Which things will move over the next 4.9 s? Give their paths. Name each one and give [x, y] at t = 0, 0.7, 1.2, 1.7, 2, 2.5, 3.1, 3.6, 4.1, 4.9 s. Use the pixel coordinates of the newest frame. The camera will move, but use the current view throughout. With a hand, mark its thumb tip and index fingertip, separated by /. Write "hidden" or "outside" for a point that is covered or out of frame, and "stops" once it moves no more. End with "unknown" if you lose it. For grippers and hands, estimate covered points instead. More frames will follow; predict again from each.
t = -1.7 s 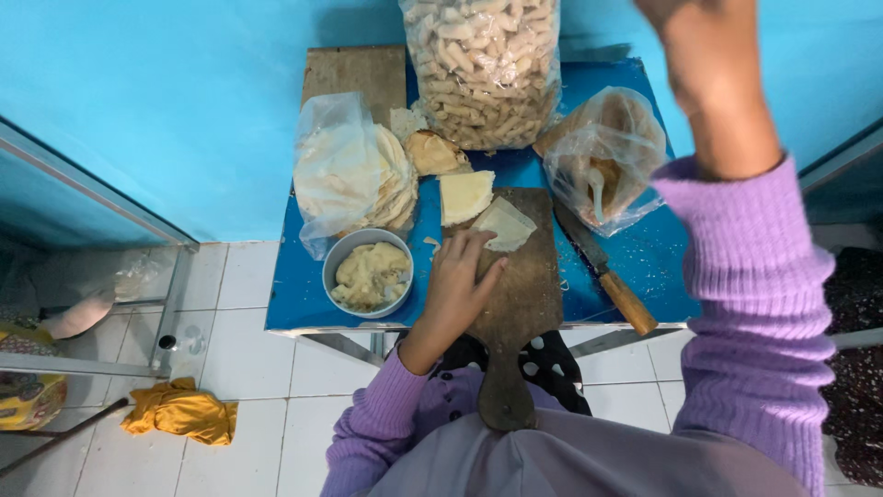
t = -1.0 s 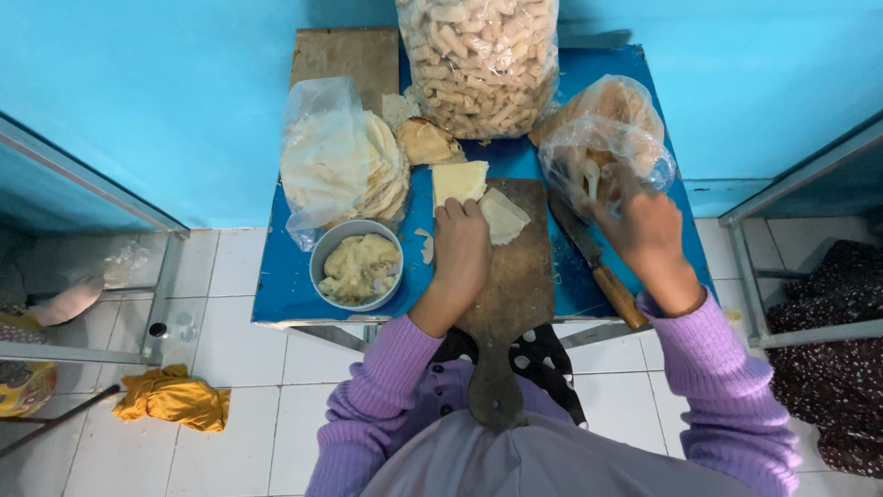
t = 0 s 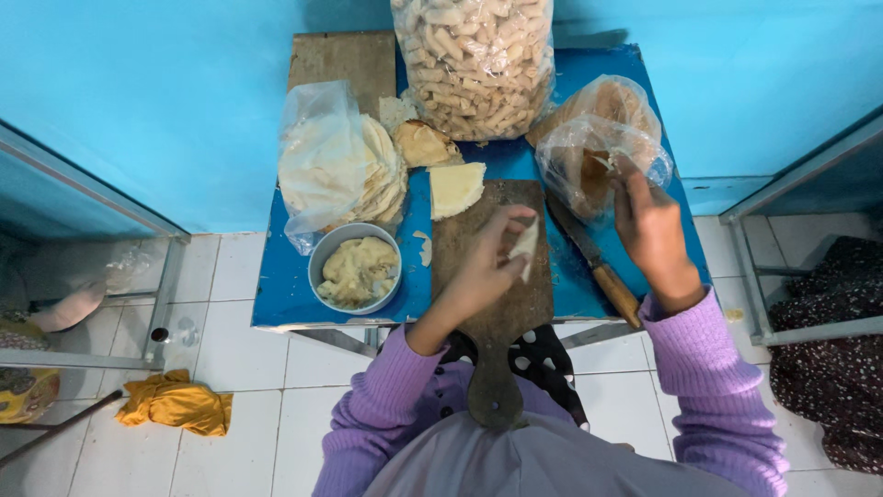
small white plastic spoon: [611, 171] [623, 190] [621, 184] [574, 262] [520, 288] [508, 301] [630, 219] [603, 207] stops
thin pastry wrapper piece: [524, 246] [490, 283] [488, 284] [489, 287] [488, 286] [490, 286] [491, 288] [494, 286] [490, 280] [488, 278]
left hand: [526, 258]/[531, 211] [472, 293]/[468, 259] [466, 299]/[459, 270] [466, 308]/[460, 276] [464, 303]/[461, 276] [467, 300]/[460, 272] [468, 300]/[461, 269] [482, 297]/[475, 268] [486, 305]/[488, 284] [480, 310]/[487, 295]
right hand: [618, 185]/[618, 162] [630, 194]/[639, 167] [661, 189]/[674, 161] [635, 262]/[641, 234] [570, 294]/[576, 264] [558, 319]/[562, 315] [665, 237]/[692, 215] [515, 308]/[525, 268] [510, 304]/[522, 265] [501, 321]/[510, 282]

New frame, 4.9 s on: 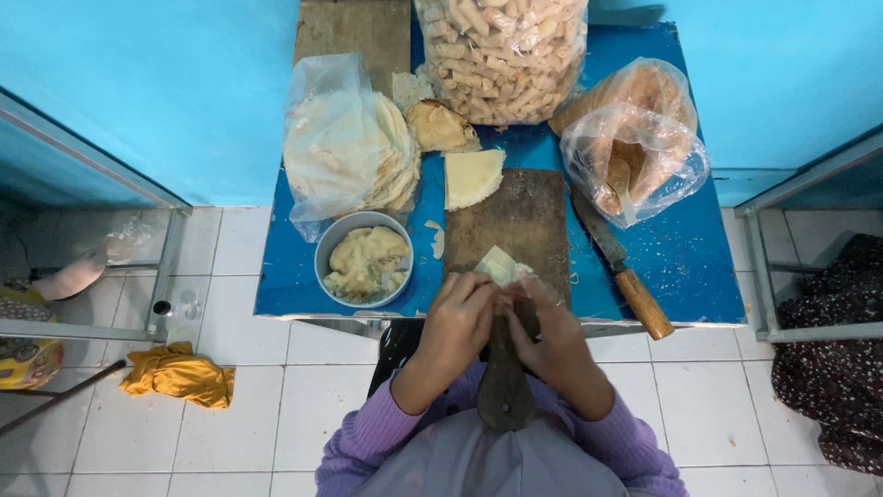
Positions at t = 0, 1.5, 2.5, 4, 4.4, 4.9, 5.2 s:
small white plastic spoon: [625, 200] [625, 200] [625, 200] [625, 200] [625, 200] [628, 177] [630, 163]
left hand: [489, 302]/[497, 287] [487, 298]/[496, 287] [481, 276]/[481, 268] [490, 286]/[481, 252] [489, 281]/[471, 264] [484, 275]/[479, 261] [483, 271]/[482, 253]
right hand: [510, 313]/[522, 274] [510, 295]/[505, 253] [507, 283]/[499, 257] outside [627, 193]/[649, 153] [648, 171]/[655, 146] [636, 184]/[633, 157]

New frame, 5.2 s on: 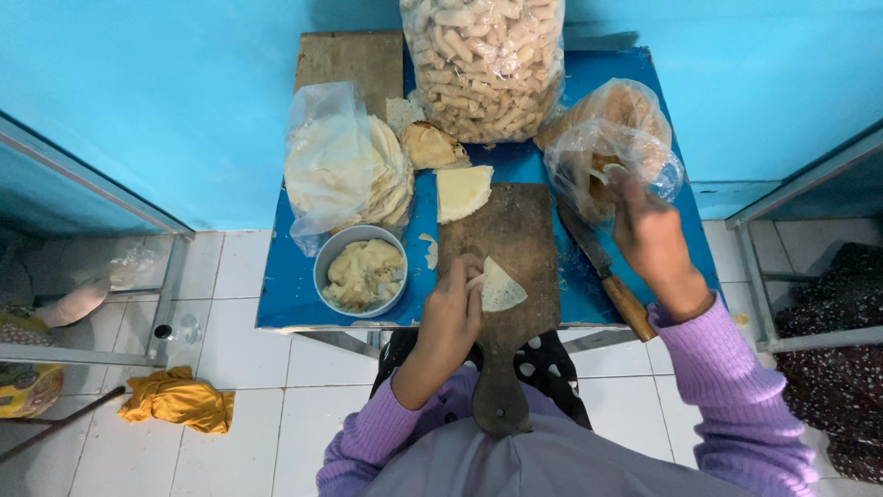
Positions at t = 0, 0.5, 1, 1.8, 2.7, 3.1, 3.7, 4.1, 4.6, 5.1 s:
small white plastic spoon: [613, 175] [619, 188] [626, 199] [531, 290] [553, 274] [605, 200] stops
left hand: [478, 283]/[477, 266] [474, 296]/[466, 267] [475, 298]/[468, 268] [471, 302]/[464, 262] [476, 304]/[463, 264] [476, 304]/[466, 265] [481, 308]/[485, 292] [487, 309]/[491, 291] [489, 325]/[490, 306] [485, 309]/[488, 296]
right hand: [621, 197]/[617, 171] [643, 194]/[643, 175] [664, 193]/[666, 173] [582, 290]/[582, 267] [605, 286]/[616, 267] [616, 242]/[646, 199] [519, 302]/[530, 269] [501, 314]/[511, 285] [508, 323]/[501, 298] [507, 315]/[508, 278]

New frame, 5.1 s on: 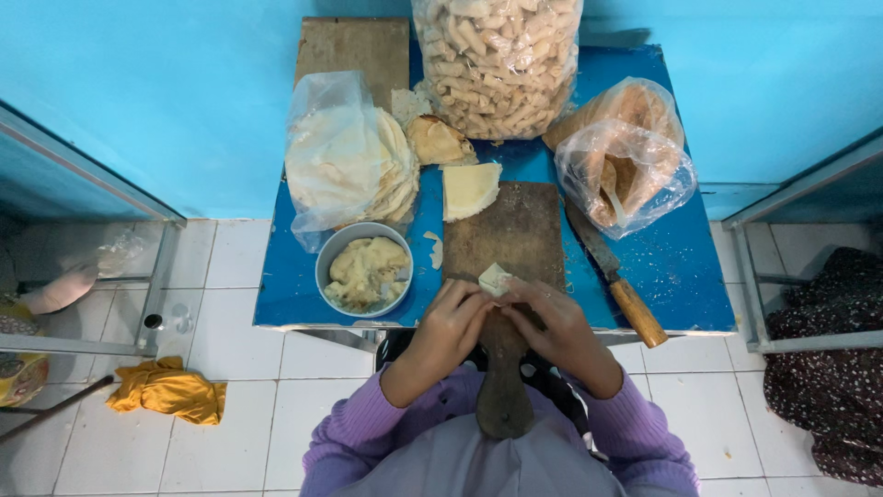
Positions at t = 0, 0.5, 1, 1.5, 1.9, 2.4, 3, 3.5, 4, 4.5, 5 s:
left hand: [486, 308]/[490, 295] [487, 310]/[488, 298] [483, 292]/[488, 287] [483, 288]/[481, 283] [476, 272]/[479, 258] [498, 286]/[486, 243] [503, 294]/[486, 253] [498, 299]/[482, 259] [489, 300]/[479, 264] [489, 300]/[482, 265] [492, 296]/[486, 265]
right hand: [508, 314]/[511, 277] [505, 308]/[503, 281] [500, 291]/[505, 243] [501, 290]/[495, 261] [504, 283]/[497, 252] [514, 284]/[522, 230] [613, 102]/[569, 51] unknown

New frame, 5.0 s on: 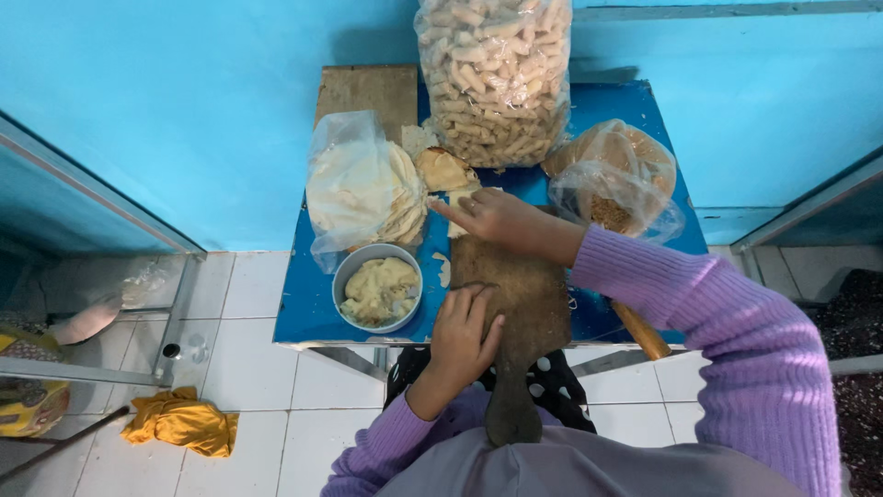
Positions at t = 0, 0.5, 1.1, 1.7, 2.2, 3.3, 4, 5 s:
stack of quarter-cut pastry wrappers: [462, 210] [532, 203] [490, 245] [488, 259] [460, 255] [480, 256] [476, 264] [462, 259]
thin pastry wrapper piece: hidden hidden hidden hidden hidden hidden [540, 249] [512, 243]
left hand: [500, 318]/[493, 287] [502, 302]/[500, 266] [479, 264]/[482, 225] [482, 264]/[489, 231] [445, 256]/[461, 226] [487, 266]/[480, 233] [467, 263]/[484, 241] [454, 266]/[466, 237]
right hand: [479, 222]/[435, 195] [551, 219]/[574, 142] [495, 275]/[532, 230] [523, 262]/[546, 223] [515, 258]/[512, 217] [504, 269]/[516, 231] [569, 239]/[586, 212] [510, 269]/[523, 232]

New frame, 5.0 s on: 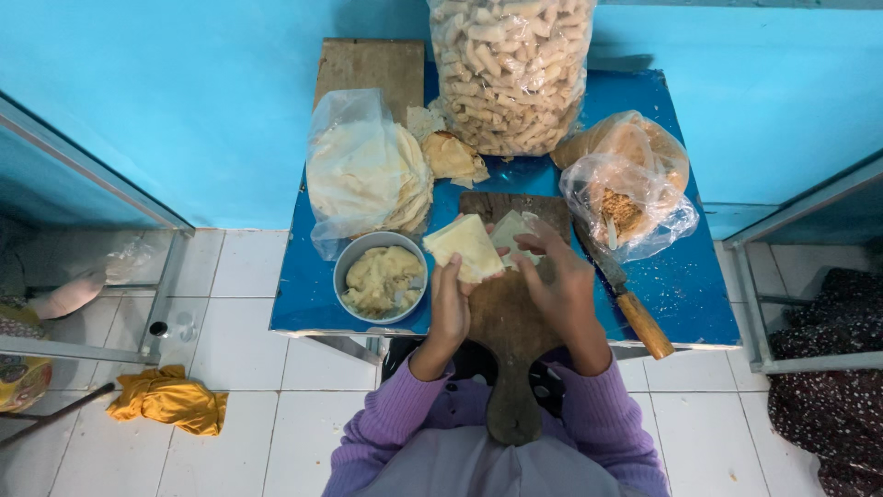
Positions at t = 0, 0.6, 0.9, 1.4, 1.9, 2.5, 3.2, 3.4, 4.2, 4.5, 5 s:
stack of quarter-cut pastry wrappers: [464, 248] [488, 258] [465, 251] [460, 251] [490, 253] [485, 253] [461, 254] [460, 255] [488, 261] [488, 259] [474, 261]
thin pastry wrapper piece: hidden [516, 252] [568, 218] [514, 239] [519, 229] [519, 229] hidden hidden hidden hidden hidden
left hand: [454, 255]/[467, 225] [472, 259]/[487, 237] [450, 255]/[466, 224] [443, 255]/[459, 219] [470, 260]/[494, 254] [492, 265]/[500, 242] [459, 254]/[463, 221] [458, 255]/[463, 221] [479, 270]/[497, 257] [484, 268]/[500, 249] [461, 262]/[475, 247]
right hand: [512, 260]/[528, 222] [534, 244]/[544, 208] [584, 216]/[602, 197] [516, 269]/[524, 228] [492, 282]/[510, 249] [499, 282]/[523, 229] [533, 262]/[535, 241] [522, 279]/[521, 248] [500, 264]/[513, 243] [496, 273]/[510, 247] [562, 242]/[572, 217]

